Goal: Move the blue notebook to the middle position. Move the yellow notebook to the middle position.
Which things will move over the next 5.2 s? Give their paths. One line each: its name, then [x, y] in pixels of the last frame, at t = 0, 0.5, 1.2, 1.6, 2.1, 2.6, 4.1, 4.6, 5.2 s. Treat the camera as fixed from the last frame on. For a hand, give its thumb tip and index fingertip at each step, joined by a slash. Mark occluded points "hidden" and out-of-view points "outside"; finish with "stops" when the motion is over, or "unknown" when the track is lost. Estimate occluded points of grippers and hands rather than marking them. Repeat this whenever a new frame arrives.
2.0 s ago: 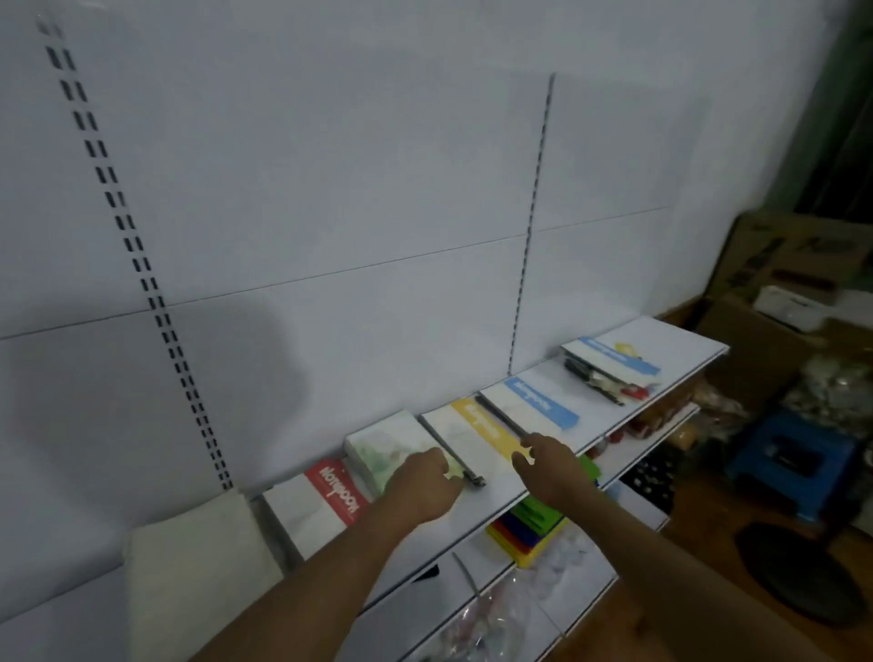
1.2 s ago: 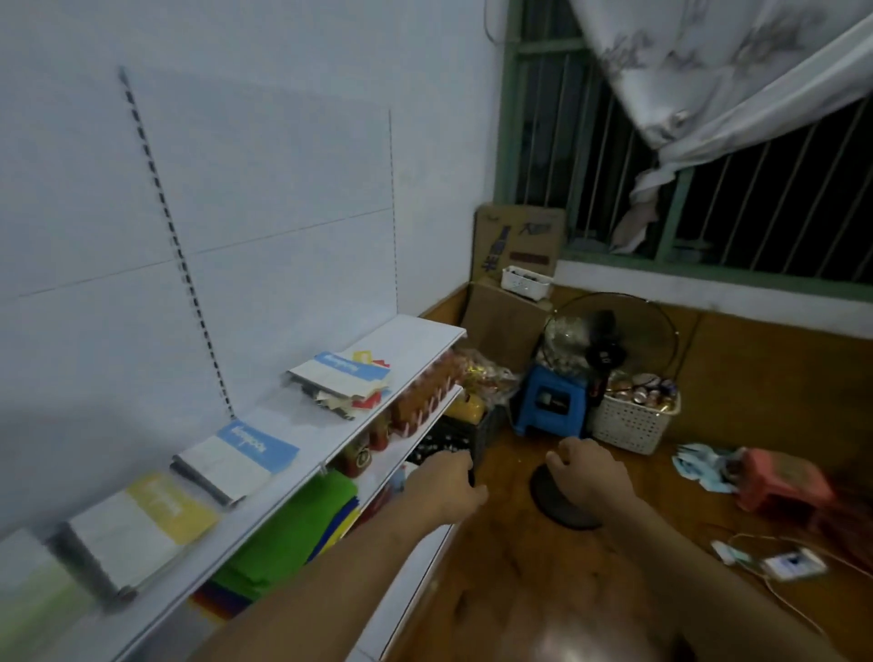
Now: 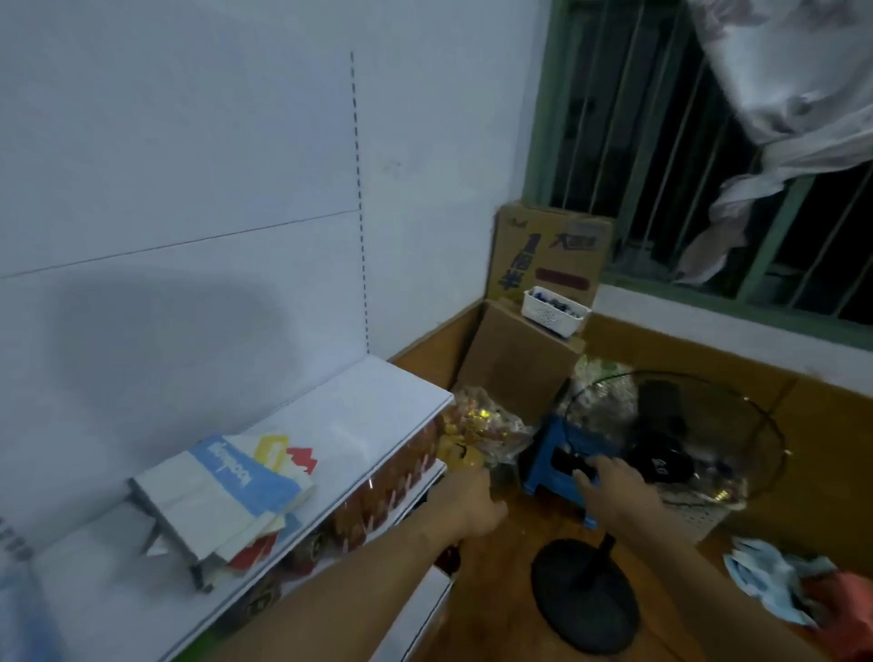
white notebook with blue stripe: [211, 494] [211, 494] [223, 493] [224, 497] [221, 501] [221, 502] outside outside outside
white notebook with yellow stripe: [266, 457] [266, 457] [266, 457] [266, 457] [266, 457] [266, 457] [266, 457] [266, 457] [238, 496]
left hand: [507, 501]/[491, 501] [340, 466]/[319, 470] [200, 513]/[174, 525] [204, 525]/[154, 534] [212, 522]/[178, 538] [211, 521]/[168, 542] outside [66, 546]/[39, 557] [194, 494]/[163, 504]
right hand: [575, 465]/[588, 454] [395, 429]/[398, 422] [243, 465]/[257, 466] [231, 485]/[254, 463] [233, 489]/[246, 467] [232, 486]/[240, 471] outside [104, 522]/[107, 525] [271, 464]/[270, 466]

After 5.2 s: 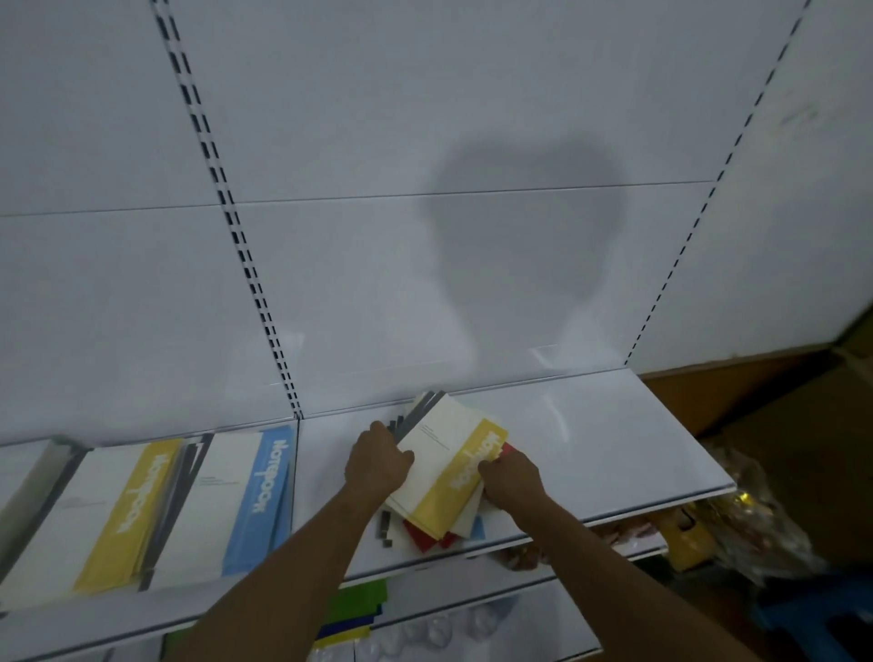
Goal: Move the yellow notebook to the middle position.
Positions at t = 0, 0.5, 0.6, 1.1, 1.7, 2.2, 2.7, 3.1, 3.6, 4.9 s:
white notebook with yellow stripe: [443, 464] [463, 470] [475, 475] [477, 470] outside outside hidden outside outside [116, 510]
left hand: [411, 450]/[387, 442] [434, 465]/[417, 454] [445, 474]/[427, 465] [444, 487]/[432, 485] outside unknown
right hand: [484, 462]/[482, 461] [490, 466]/[492, 458] [500, 469]/[507, 473] [509, 465]/[519, 464] outside/[113, 590] unknown

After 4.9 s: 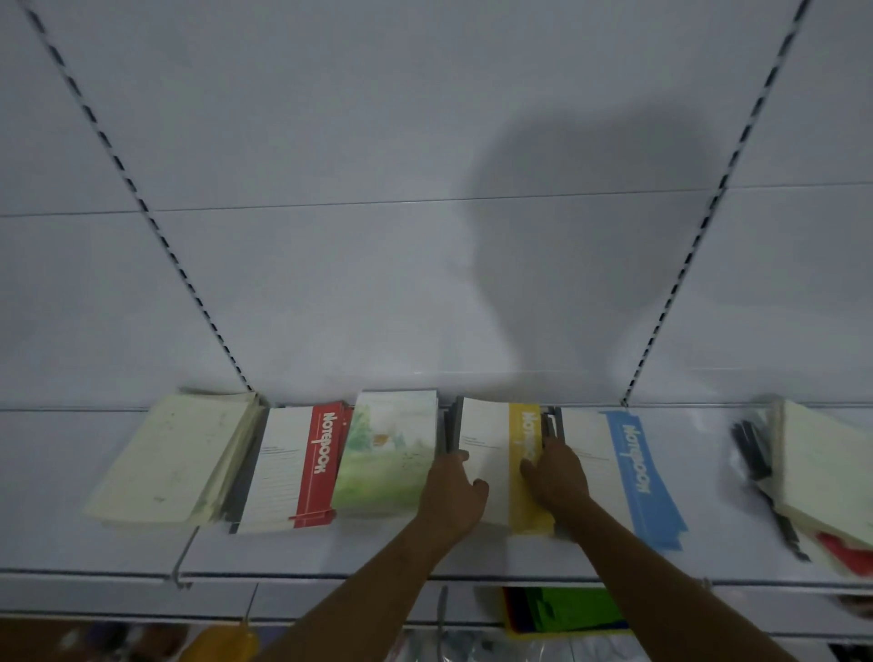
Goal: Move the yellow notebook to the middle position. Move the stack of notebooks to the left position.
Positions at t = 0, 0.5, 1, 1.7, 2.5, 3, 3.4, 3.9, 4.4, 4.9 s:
stack of cream notebooks: [828, 467] [828, 467] [828, 467] [828, 467] [828, 467] [828, 467] [828, 467] [849, 483] [870, 492] [812, 431]
left hand: [480, 476]/[462, 446] [484, 498]/[470, 486] [476, 492]/[466, 484] outside unknown
right hand: [523, 459]/[535, 449] [518, 463]/[523, 448] [513, 470]/[522, 451] outside unknown

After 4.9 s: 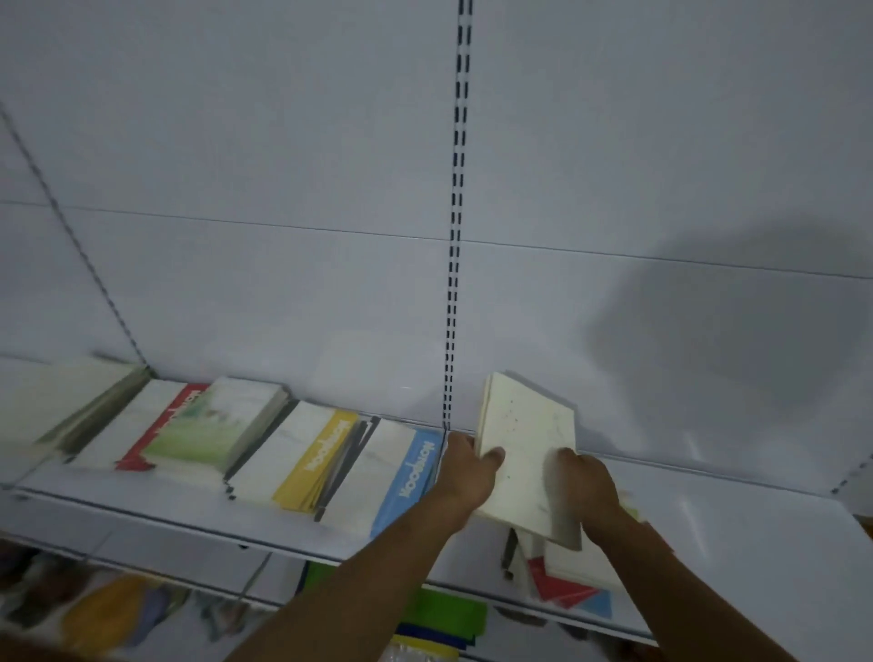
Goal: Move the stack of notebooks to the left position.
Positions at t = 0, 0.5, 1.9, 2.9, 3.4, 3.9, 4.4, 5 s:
stack of cream notebooks: [527, 457] [237, 497] outside outside outside [6, 374] [6, 388] [5, 387]
left hand: [496, 444]/[478, 446] [187, 522]/[160, 545] outside outside outside outside outside outside/[21, 366]
right hand: [564, 460]/[560, 469] [270, 454]/[282, 457] outside outside [35, 365]/[68, 370] [47, 373]/[75, 372] [48, 388]/[82, 378] [51, 389]/[79, 381]

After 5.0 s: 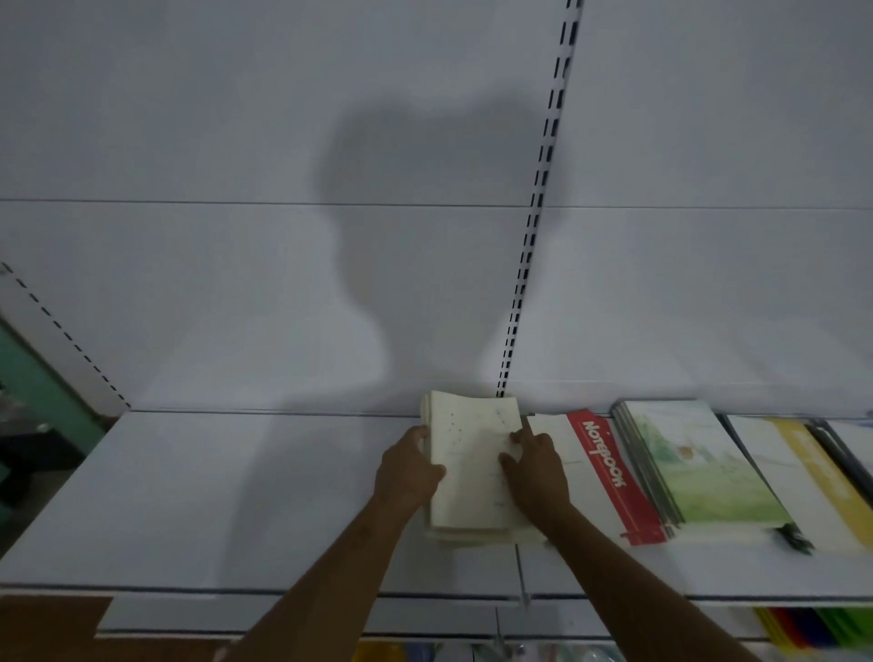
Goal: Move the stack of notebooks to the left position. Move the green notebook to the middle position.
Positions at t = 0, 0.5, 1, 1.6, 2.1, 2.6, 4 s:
stack of cream notebooks: [475, 460] [472, 464] [472, 467] [465, 438] stops
left hand: [445, 467]/[425, 425] [444, 469]/[422, 429] [450, 473]/[423, 420] [725, 588]/[717, 527] outside unknown
right hand: [502, 450]/[513, 433] [505, 454]/[514, 433] [502, 452]/[511, 435] [852, 564]/outside unknown

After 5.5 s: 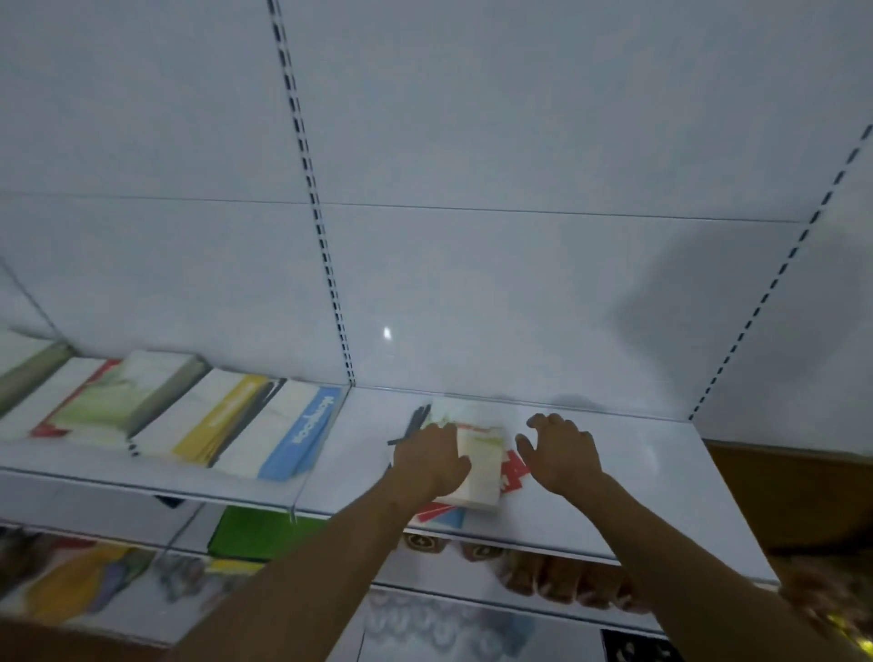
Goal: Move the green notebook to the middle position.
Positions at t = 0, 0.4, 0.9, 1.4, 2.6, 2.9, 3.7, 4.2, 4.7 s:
green notebook with house illustration: [471, 457] [460, 456] [466, 462] [482, 444] outside outside outside outside [112, 361]
left hand: [467, 453]/[451, 433] [430, 468]/[412, 456] [438, 472]/[426, 469] [454, 461]/[447, 449] outside outside outside outside [13, 358]/[34, 350]
right hand: [518, 433]/[529, 418] [485, 446]/[495, 430] [489, 466]/[499, 462] [507, 436]/[516, 461] outside outside outside outside [78, 336]/[94, 349]

